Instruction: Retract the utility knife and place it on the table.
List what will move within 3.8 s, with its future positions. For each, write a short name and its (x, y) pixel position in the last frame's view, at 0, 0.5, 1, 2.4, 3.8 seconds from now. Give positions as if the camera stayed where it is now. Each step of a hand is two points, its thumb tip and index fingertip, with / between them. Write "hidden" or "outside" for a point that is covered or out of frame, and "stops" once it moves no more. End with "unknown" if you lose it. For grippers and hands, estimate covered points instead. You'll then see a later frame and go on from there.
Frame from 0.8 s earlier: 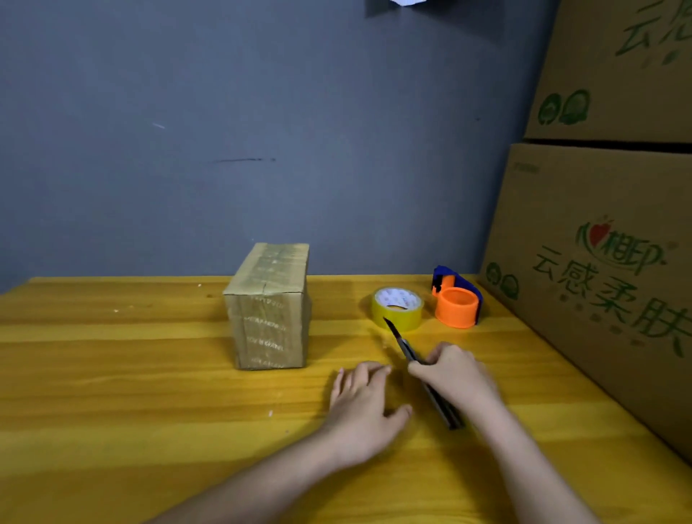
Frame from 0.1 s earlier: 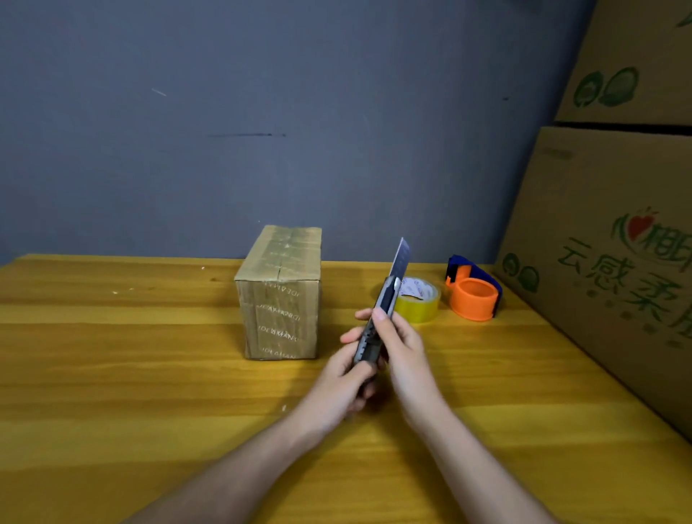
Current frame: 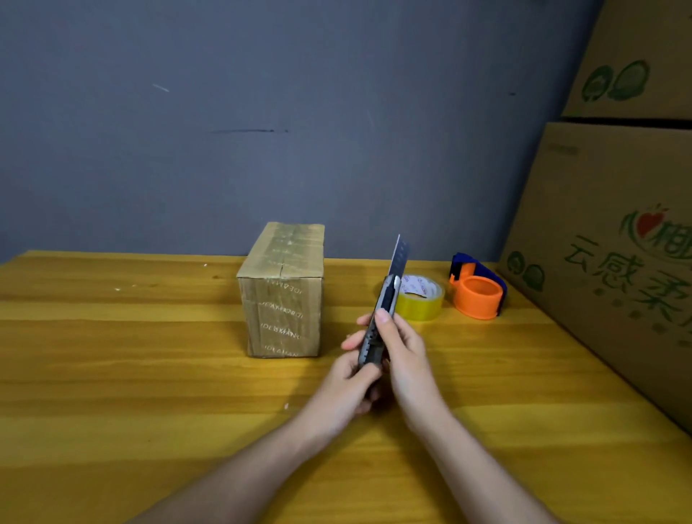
black and silver utility knife: (378, 324) (367, 336) (366, 340) (381, 314) (368, 314)
left hand: (383, 365)/(379, 373) (356, 340)/(392, 367) (364, 341)/(390, 364) (379, 358)/(373, 327) (360, 337)/(356, 309)
right hand: (376, 309)/(358, 324) (353, 337)/(349, 308) (348, 351)/(349, 308) (377, 323)/(373, 322) (378, 319)/(381, 312)

